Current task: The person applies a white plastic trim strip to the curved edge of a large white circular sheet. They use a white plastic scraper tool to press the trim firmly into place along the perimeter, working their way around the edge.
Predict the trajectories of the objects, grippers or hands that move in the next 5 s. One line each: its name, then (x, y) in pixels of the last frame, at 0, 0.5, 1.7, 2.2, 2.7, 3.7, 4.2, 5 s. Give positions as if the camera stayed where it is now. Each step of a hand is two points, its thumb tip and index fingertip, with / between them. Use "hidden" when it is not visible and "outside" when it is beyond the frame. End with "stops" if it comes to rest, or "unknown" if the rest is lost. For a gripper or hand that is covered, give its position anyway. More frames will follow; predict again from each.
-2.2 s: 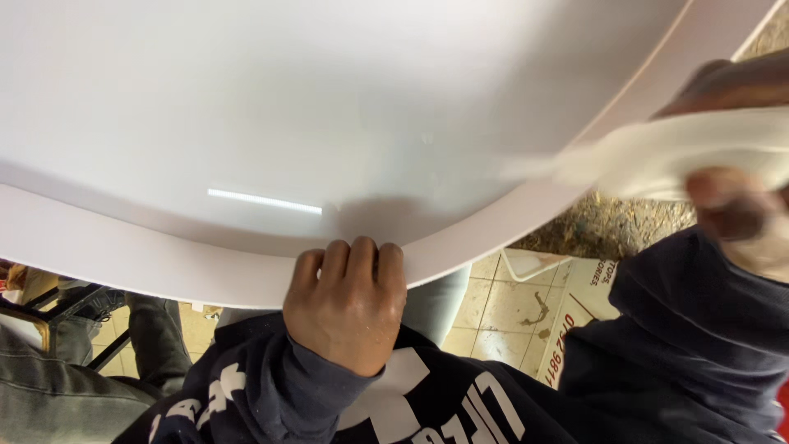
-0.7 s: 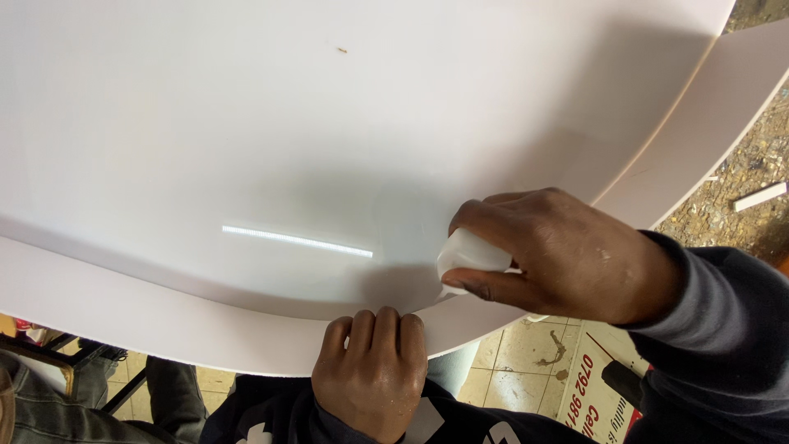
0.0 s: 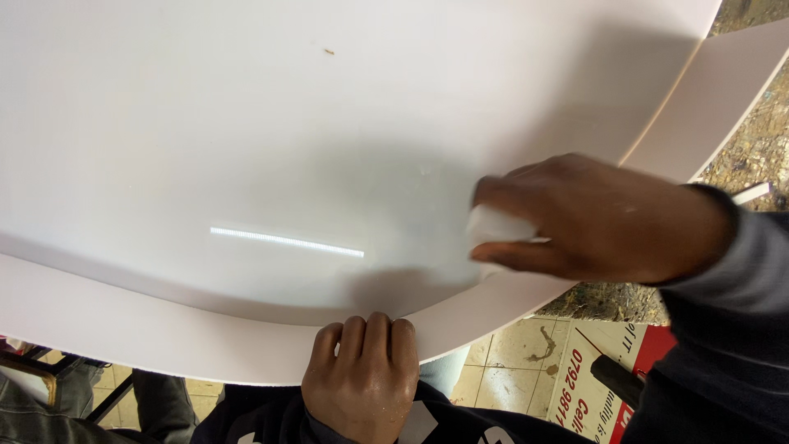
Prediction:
translucent white glue bottle with nozzle: (498, 231) (771, 239) (690, 263) stops
long white plastic trim strip: (450, 321) (452, 329) (440, 303) (418, 314) (318, 338) (273, 347) (306, 348) (306, 368)
left hand: (362, 340)/(392, 361) (364, 340)/(390, 370) (386, 311)/(388, 343) (372, 320)/(364, 334) (230, 336)/(227, 354) (177, 338)/(197, 354) (233, 343)/(243, 352) (248, 346)/(236, 369)
right hand: (483, 270)/(497, 236) (706, 211)/(713, 210) (449, 319)/(404, 295) (445, 316)/(415, 310) (454, 330)/(412, 304) (274, 367)/(256, 344) (314, 360)/(303, 346) (417, 343)/(411, 362)

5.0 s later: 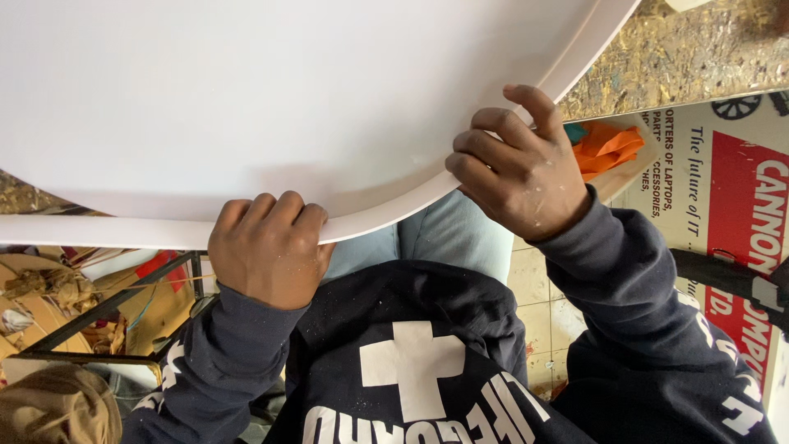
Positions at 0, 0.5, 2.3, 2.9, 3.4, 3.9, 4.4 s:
translucent white glue bottle with nozzle: (685, 4) hidden hidden hidden (642, 77) (428, 148) (417, 151)
long white plastic trim strip: (370, 217) (393, 210) (410, 199) (406, 202) (403, 210) stops
left hand: (313, 234)/(308, 243) (335, 227)/(332, 235) (340, 232)/(356, 225) (321, 218)/(352, 235) (330, 219)/(353, 236) stops

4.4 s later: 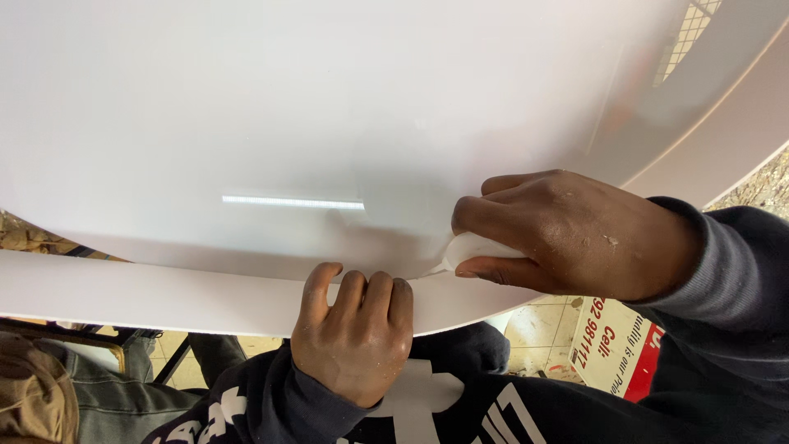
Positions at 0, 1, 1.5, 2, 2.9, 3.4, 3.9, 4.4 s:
translucent white glue bottle with nozzle: (478, 250) (560, 218) (548, 215) outside (768, 183) stops
long white plastic trim strip: (444, 303) (443, 296) (443, 299) (442, 291) (432, 281) (428, 285) (368, 285) (348, 291)
left hand: (363, 300)/(383, 324) (359, 296)/(381, 310) (356, 299)/(378, 317) (357, 284)/(376, 319) (375, 279)/(379, 302) (375, 274)/(379, 304) (264, 284)/(265, 301) (258, 285)/(256, 299)
right hand: (465, 280)/(460, 243) (544, 258)/(553, 217) (551, 247)/(571, 215) outside (474, 314)/(455, 252) (452, 293)/(433, 252) (453, 282)/(442, 253) (440, 292)/(441, 276)

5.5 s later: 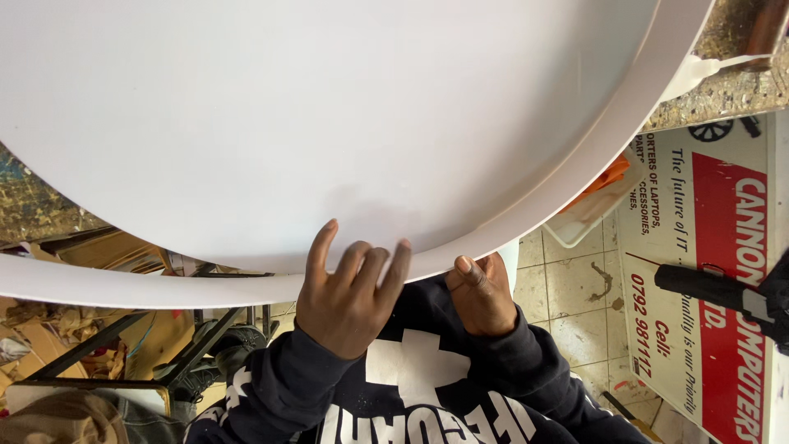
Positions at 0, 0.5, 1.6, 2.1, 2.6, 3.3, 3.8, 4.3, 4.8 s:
long white plastic trim strip: (425, 263) (398, 268) (475, 242) (442, 228) (430, 222) (438, 222) (445, 199) (475, 184) (468, 191)
large white circular sheet: (314, 111) (336, 107) (257, 133) (263, 105) (333, 81) stops
left hand: (392, 264)/(404, 261) (143, 205)/(145, 182) (236, 308)/(270, 310) (310, 264)/(338, 286) (458, 311)/(443, 288) (376, 252)/(408, 234) (437, 221)/(436, 203) (451, 192)/(448, 212) (438, 200)/(443, 213)
right hand: (459, 262)/(491, 281) (471, 261)/(501, 286) (521, 208)/(490, 192) (479, 225)/(463, 207) (448, 216)/(439, 199) (451, 237)/(437, 229) (443, 226)/(437, 222) (500, 189)/(477, 185) (502, 172)/(485, 175)

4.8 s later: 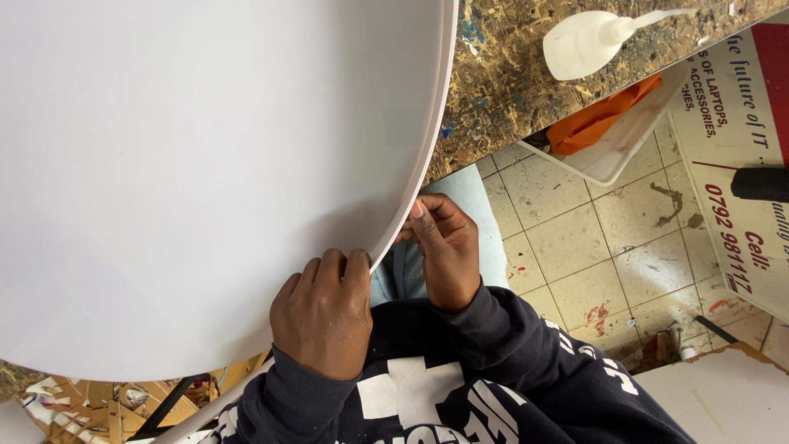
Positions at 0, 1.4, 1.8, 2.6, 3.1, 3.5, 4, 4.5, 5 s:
translucent white glue bottle with nozzle: (587, 43) (587, 43) (587, 43) outside (409, 115) (348, 169) (344, 185) (362, 153) (358, 146)
long white plastic trim strip: (382, 247) (379, 251) (377, 252) (400, 234) (396, 240) (392, 241) stops
left hand: (349, 269)/(355, 285) (372, 265)/(354, 291) (372, 265)/(352, 294) (350, 276)/(363, 298) (349, 285)/(363, 301) (347, 287)/(361, 303) (343, 285)/(358, 305) (338, 290)/(357, 307) (331, 292)/(354, 308)
right hand: (416, 212)/(405, 214) (399, 245)/(389, 234) (418, 230)/(412, 226) (628, 9)/outside (419, 153)/(414, 96) (341, 214)/(344, 175) (339, 224)/(346, 190) (362, 195)/(367, 152) (380, 190)/(380, 136)

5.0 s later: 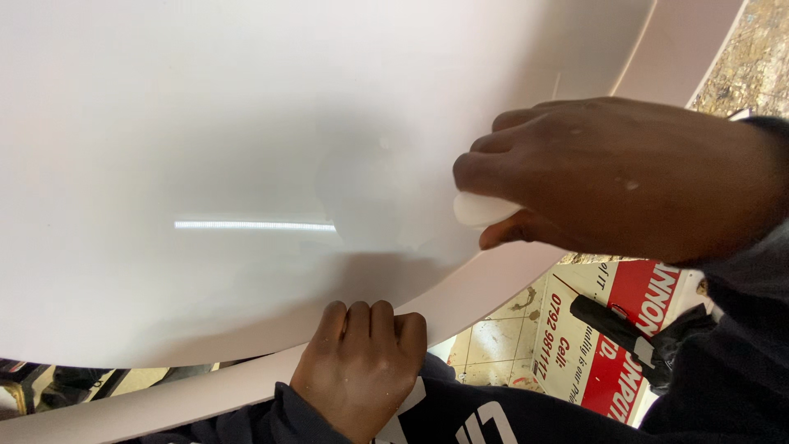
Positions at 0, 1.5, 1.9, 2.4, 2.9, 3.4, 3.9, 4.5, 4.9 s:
translucent white glue bottle with nozzle: (483, 208) (531, 100) (499, 174) (456, 234) (759, 158) (658, 195) (672, 210) stops
long white plastic trim strip: (452, 303) (454, 302) (455, 301) (452, 304) (454, 299) (446, 295) (439, 301) (436, 305) (432, 307)
left hand: (370, 331)/(387, 356) (375, 329)/(386, 353) (376, 327)/(387, 352) (375, 328)/(387, 355) (376, 340)/(388, 356) (369, 320)/(380, 349) (387, 316)/(383, 344) (383, 317)/(383, 344) (394, 318)/(385, 340)
right hand: (487, 261)/(517, 217) (547, 122)/(580, 105) (521, 205)/(541, 180) (457, 282)/(476, 236) (755, 127)/(653, 146) (623, 200)/(660, 200) (488, 312)/(475, 299) (446, 345)/(406, 300) (430, 342)/(406, 293)

